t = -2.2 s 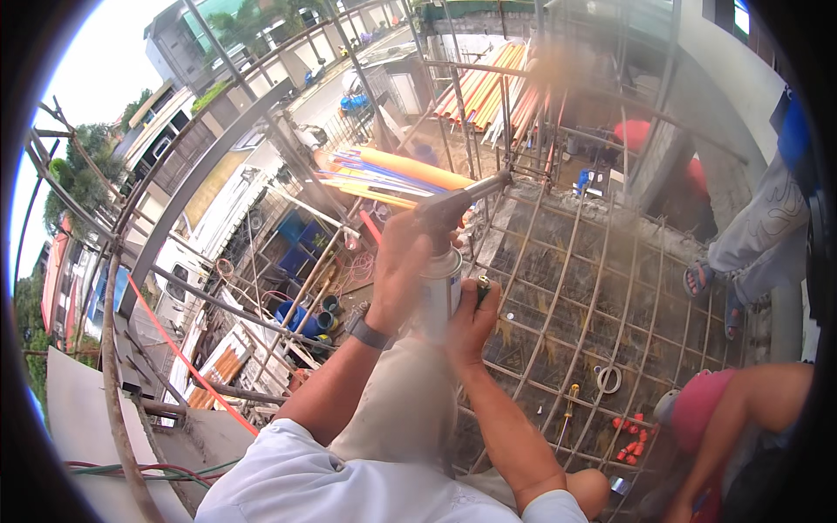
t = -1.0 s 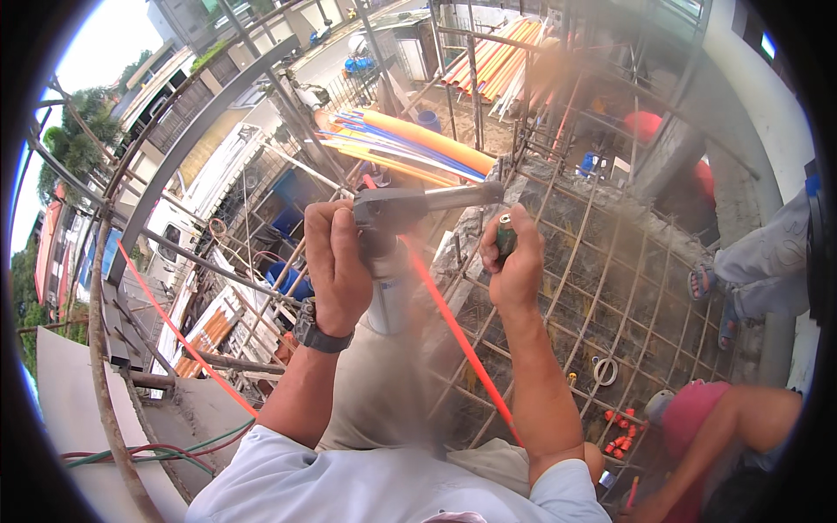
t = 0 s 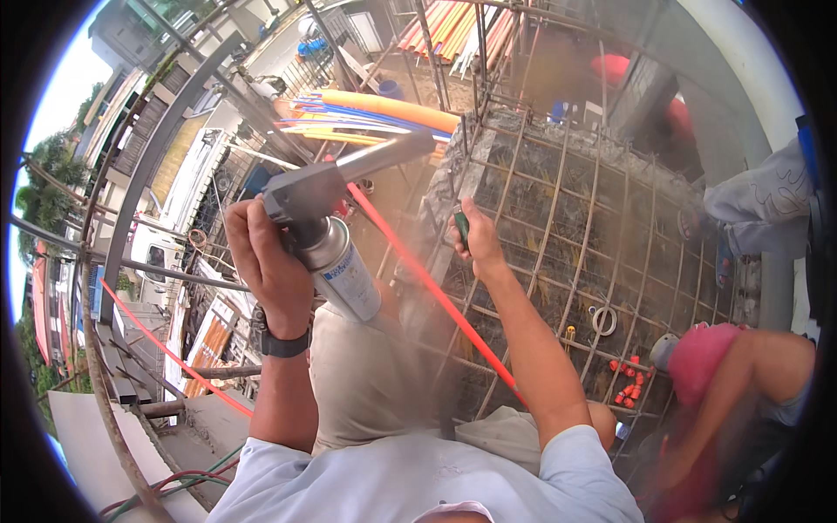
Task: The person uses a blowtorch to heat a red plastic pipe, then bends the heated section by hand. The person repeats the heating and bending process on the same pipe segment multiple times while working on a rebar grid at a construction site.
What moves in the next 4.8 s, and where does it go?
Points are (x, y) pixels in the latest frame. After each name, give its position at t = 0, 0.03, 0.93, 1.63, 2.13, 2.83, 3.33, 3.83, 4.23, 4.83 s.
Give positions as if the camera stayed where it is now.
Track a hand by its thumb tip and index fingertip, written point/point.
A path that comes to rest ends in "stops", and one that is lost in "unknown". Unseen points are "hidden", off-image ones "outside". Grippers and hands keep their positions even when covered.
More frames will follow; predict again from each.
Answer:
butane blowtorch with blue and white canister: (327, 239) (324, 238) (433, 240) (461, 237) (505, 237) (602, 299) (630, 341) (677, 354) (630, 367) (581, 355)
green lighter: (462, 226) (470, 233) (488, 293) hidden hidden (501, 297) stops
red plastic pipe with a bent end: (432, 285) (432, 285) (432, 285) (432, 285) (432, 285) (432, 285) (463, 342) (447, 260) (374, 187) (355, 194)
left hand: (247, 205)/(269, 208) (241, 201)/(263, 204) (378, 193)/(393, 195) (416, 197)/(427, 195) (543, 289)/(527, 241) (566, 362)/(564, 323) (513, 406)/(525, 399) (509, 297)/(511, 283) (413, 193)/(389, 197) (385, 201)/(363, 201)
right hand: (468, 202)/(457, 227) (471, 213)/(463, 235) (493, 298)/(497, 290) (451, 303)/(459, 245) (540, 312)/(533, 269) (590, 311)/(604, 291) (635, 327)/(644, 314) (690, 337)/(699, 313) (643, 348)/(646, 316) (569, 338)/(565, 324)

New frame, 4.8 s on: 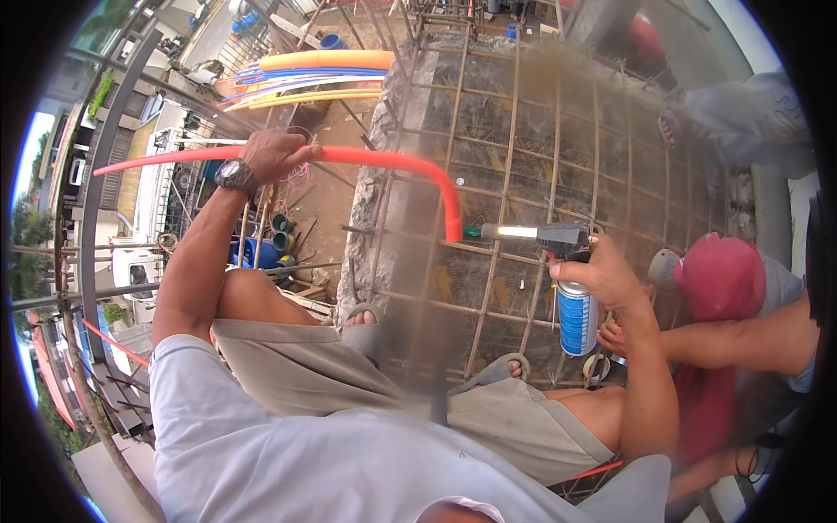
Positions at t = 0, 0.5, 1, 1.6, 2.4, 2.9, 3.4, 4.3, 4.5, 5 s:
butane blowtorch with blue and white canister: (574, 288) (561, 265) (561, 266) (555, 256) (560, 254) (563, 271) (563, 263) (569, 243) (557, 242) (558, 231)
red plastic pipe with a bent end: (294, 153) (298, 158) (300, 159) (307, 161) (309, 162) (311, 160) (311, 158) (345, 155) (339, 157) (329, 159)
left hand: (316, 150)/(294, 157) (321, 160)/(296, 166) (330, 159)/(299, 169) (344, 164)/(308, 173) (346, 170)/(310, 172) (345, 168)/(311, 168) (346, 169)/(319, 165) (379, 163)/(364, 155) (376, 164)/(360, 155) (361, 164)/(346, 156)
right hand: (556, 269)/(550, 253) (540, 250)/(540, 239) (541, 249)/(543, 239) (532, 237)/(537, 229) (535, 238)/(540, 227) (545, 254)/(544, 247) (547, 232)/(547, 235) (556, 212)/(557, 212) (548, 208)/(548, 208) (547, 194)/(547, 198)

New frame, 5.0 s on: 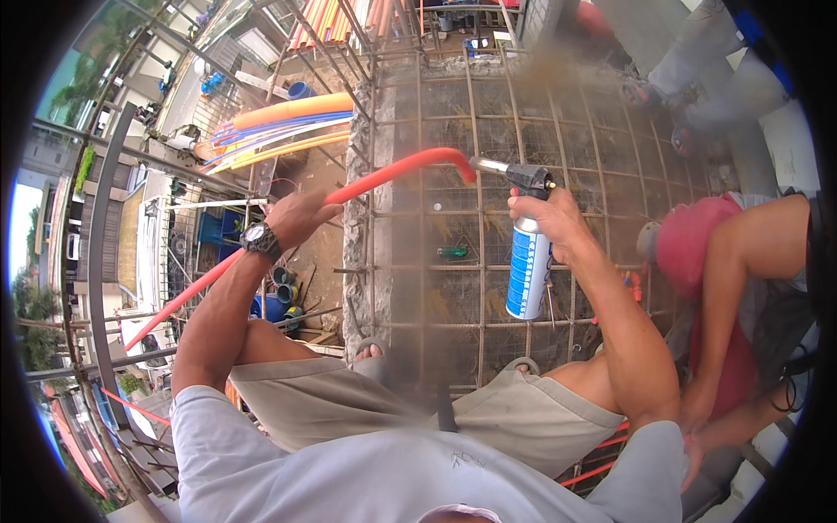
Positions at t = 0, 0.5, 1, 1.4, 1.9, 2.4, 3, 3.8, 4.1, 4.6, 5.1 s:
butane blowtorch with blue and white canister: (530, 234) (531, 230) (534, 249) (538, 243) (540, 239) (548, 246) (540, 236) (537, 225) (539, 227) (536, 232) (513, 236)
red plastic pipe with a bent end: (311, 209) (298, 215) (288, 219) (295, 216) (310, 210) (325, 220) (320, 214) (316, 223) (316, 226) (319, 227) (311, 229)
left hand: (339, 210)/(324, 205) (326, 199)/(312, 216) (314, 215)/(295, 222) (322, 224)/(304, 219) (336, 215)/(327, 205) (342, 229)/(351, 203) (330, 220)/(340, 198) (330, 230)/(341, 206) (329, 228)/(342, 212) (337, 234)/(343, 213) (339, 223)/(324, 232)
right hand: (511, 202)/(513, 205) (511, 201)/(514, 200) (506, 227)/(508, 225) (515, 217)/(518, 220) (522, 208)/(523, 210) (527, 215)/(527, 210) (515, 205)/(524, 201) (516, 200)/(523, 198) (510, 206)/(518, 204) (513, 212)/(515, 206) (491, 208)/(491, 206)

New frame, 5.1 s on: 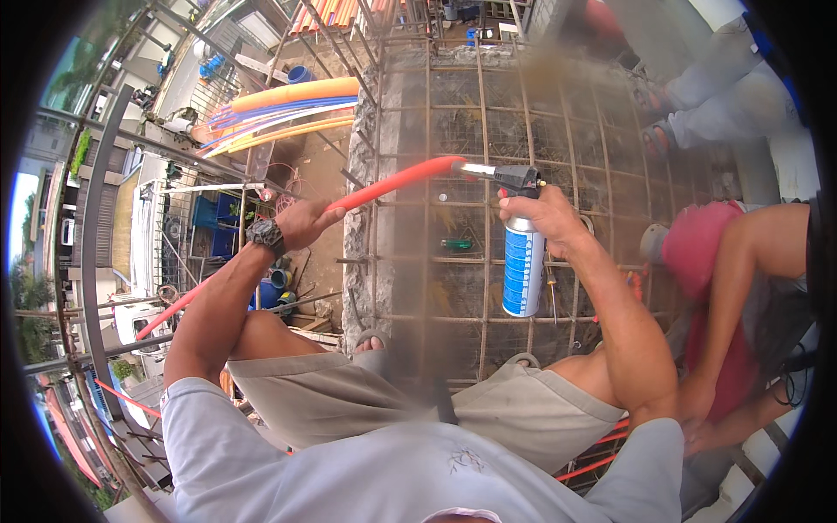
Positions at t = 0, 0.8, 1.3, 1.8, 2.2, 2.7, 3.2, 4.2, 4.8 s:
butane blowtorch with blue and white canister: (524, 233) (519, 226) (523, 219) (530, 233) (543, 223) (532, 234) (546, 237) (548, 228) (536, 224)
red plastic pipe with a bent end: (314, 217) (326, 222) (325, 217) (318, 214) (308, 218) (311, 214) (320, 209) (327, 206) (329, 210)
left hand: (343, 212)/(326, 221) (348, 205)/(330, 234) (346, 199)/(330, 229) (340, 196)/(323, 229) (333, 202)/(311, 233) (337, 217)/(319, 221) (342, 213)/(336, 205) (347, 212)/(340, 202) (357, 208)/(341, 210)
right hand: (505, 204)/(504, 201) (502, 195)/(507, 199) (507, 191)/(511, 193) (511, 201)/(513, 201) (523, 201)/(527, 198) (513, 208)/(513, 205) (522, 211)/(524, 213) (526, 207)/(527, 206) (518, 203)/(522, 201)

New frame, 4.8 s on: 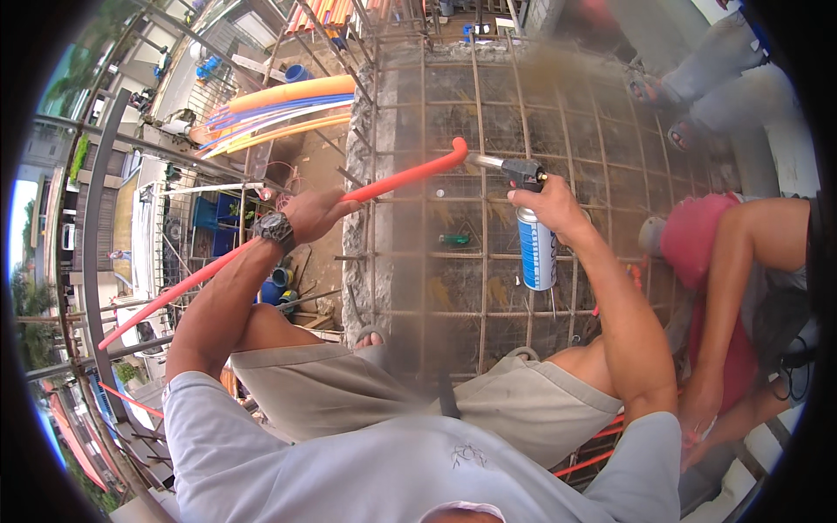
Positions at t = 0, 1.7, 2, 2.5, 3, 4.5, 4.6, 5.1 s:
butane blowtorch with blue and white canister: (532, 218) (539, 223) (548, 230) (556, 224) (552, 221) (311, 164) (320, 161) (319, 162)
red plastic pipe with a bent end: (327, 208) (312, 217) (303, 215) (310, 200) (314, 197) (319, 185) (328, 184) (328, 187)
left hand: (354, 205)/(339, 208) (332, 198)/(324, 230) (327, 204)/(314, 225) (332, 211)/(316, 205) (338, 208)/(322, 200) (374, 198)/(321, 133) (379, 197)/(328, 134) (379, 195)/(333, 141)
right hand: (513, 197)/(518, 195) (520, 188)/(521, 189) (521, 202)/(522, 203) (530, 200)/(529, 197) (523, 198)/(527, 196) (329, 115)/(332, 118) (336, 113)/(340, 113) (380, 118)/(391, 104)

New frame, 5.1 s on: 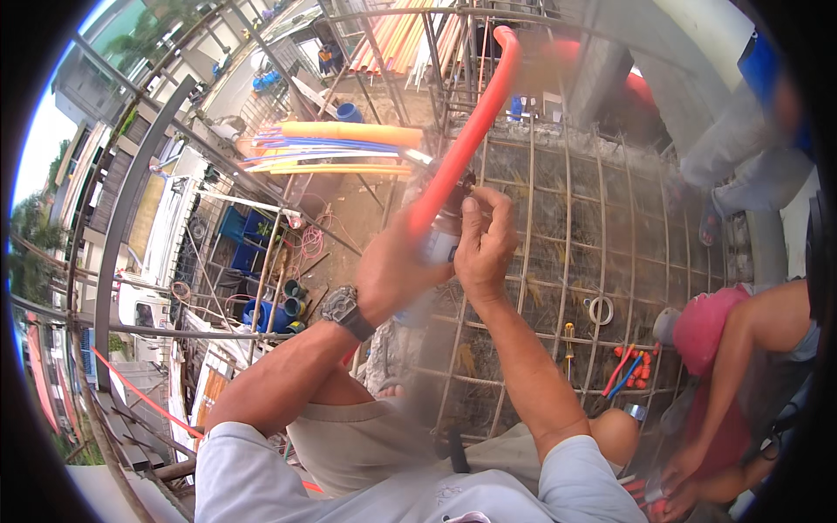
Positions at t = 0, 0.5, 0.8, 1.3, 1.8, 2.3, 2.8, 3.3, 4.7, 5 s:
butane blowtorch with blue and white canister: (442, 239) (445, 241) (447, 242) (457, 242) (446, 267) (440, 277) (440, 277) hidden hidden hidden
red plastic pipe with a bent end: (405, 248) (420, 254) (421, 255) (397, 244) (374, 230) (367, 244) (361, 249) (397, 340) (526, 306) (523, 304)
left hand: (452, 266)/(417, 207) (463, 271)/(431, 209) (465, 272)/(432, 209) (450, 235)/(419, 209) (406, 199)/(397, 222) (385, 211)/(383, 261) (387, 217)/(376, 274) (411, 326)/(389, 364) (632, 285)/(606, 275) (626, 290)/(609, 279)
right hand: (468, 199)/(478, 188) (482, 184)/(488, 189) (467, 202)/(469, 206) (464, 250)/(478, 228) (435, 285)/(456, 263) (428, 300)/(455, 268) (535, 270)/(544, 266) (616, 287)/(623, 255) (618, 296)/(635, 289) (613, 299)/(631, 293)

